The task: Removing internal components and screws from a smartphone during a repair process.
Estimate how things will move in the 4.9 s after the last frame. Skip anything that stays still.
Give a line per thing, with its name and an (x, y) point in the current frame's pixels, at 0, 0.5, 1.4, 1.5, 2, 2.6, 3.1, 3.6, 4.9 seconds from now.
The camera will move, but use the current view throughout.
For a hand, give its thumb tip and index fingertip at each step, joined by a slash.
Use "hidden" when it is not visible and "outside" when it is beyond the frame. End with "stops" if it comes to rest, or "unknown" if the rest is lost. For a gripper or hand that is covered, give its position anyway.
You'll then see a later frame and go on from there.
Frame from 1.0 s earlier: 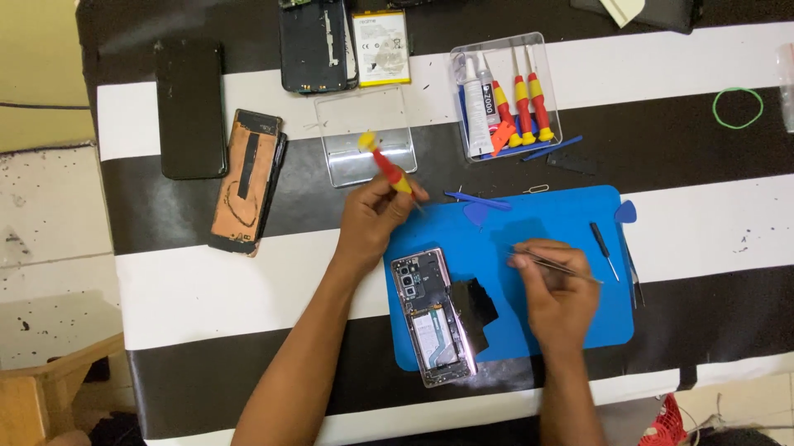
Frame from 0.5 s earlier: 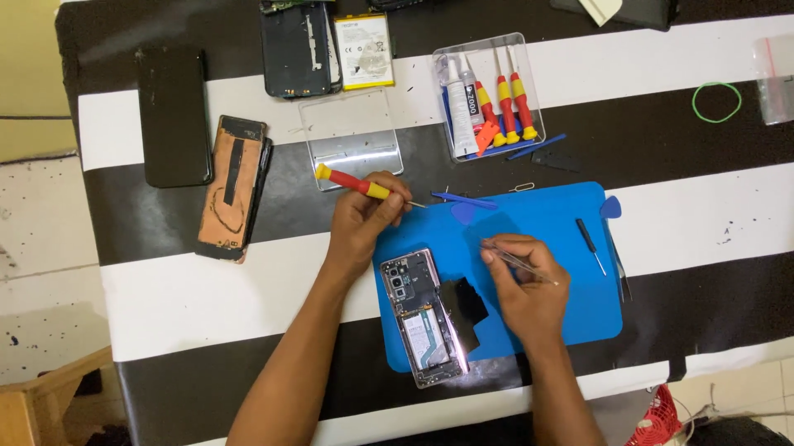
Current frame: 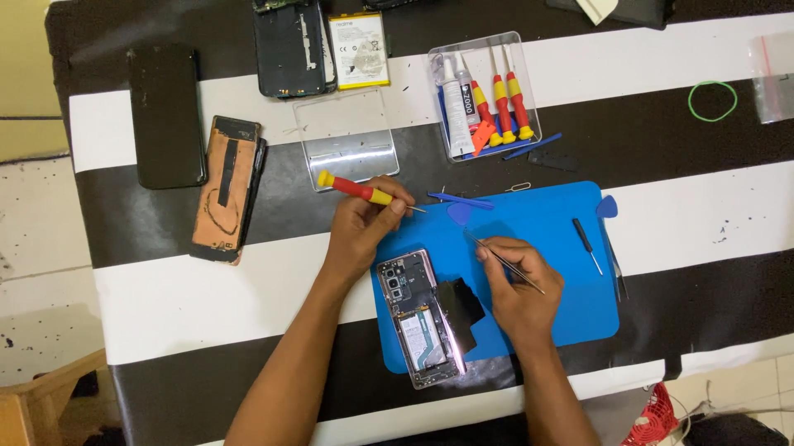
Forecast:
metal tweezers: (507, 264) (503, 269) (500, 269) (499, 268) (501, 269) (504, 272) (504, 272) (509, 274) (495, 276)
right hand: (483, 247)/(487, 249) (478, 250)/(484, 252) (479, 250)/(483, 254) (479, 249)/(483, 254) (480, 249)/(483, 253) (482, 251)/(484, 259) (481, 252)/(483, 260) (491, 252)/(492, 263) (468, 258)/(473, 257)

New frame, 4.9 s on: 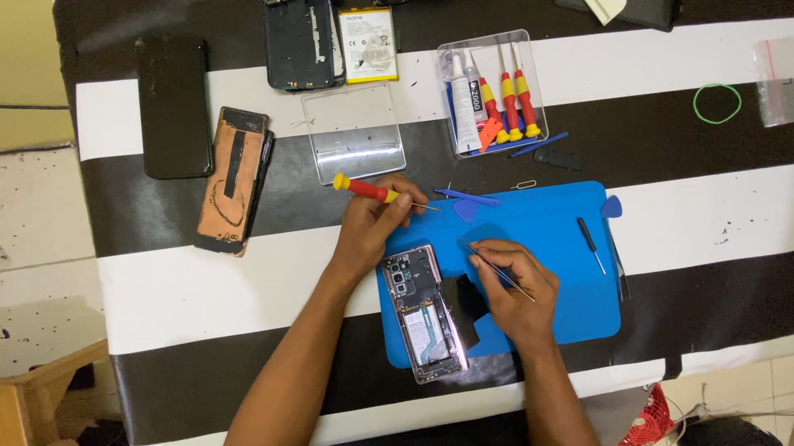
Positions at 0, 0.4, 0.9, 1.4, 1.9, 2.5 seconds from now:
metal tweezers: (500, 273) (502, 268) (503, 270) (506, 271) (466, 300) (450, 298)
right hand: (473, 255)/(478, 253) (477, 252)/(482, 250) (476, 254)/(483, 253) (475, 256)/(483, 254) (441, 294)/(448, 282) (423, 295)/(429, 280)

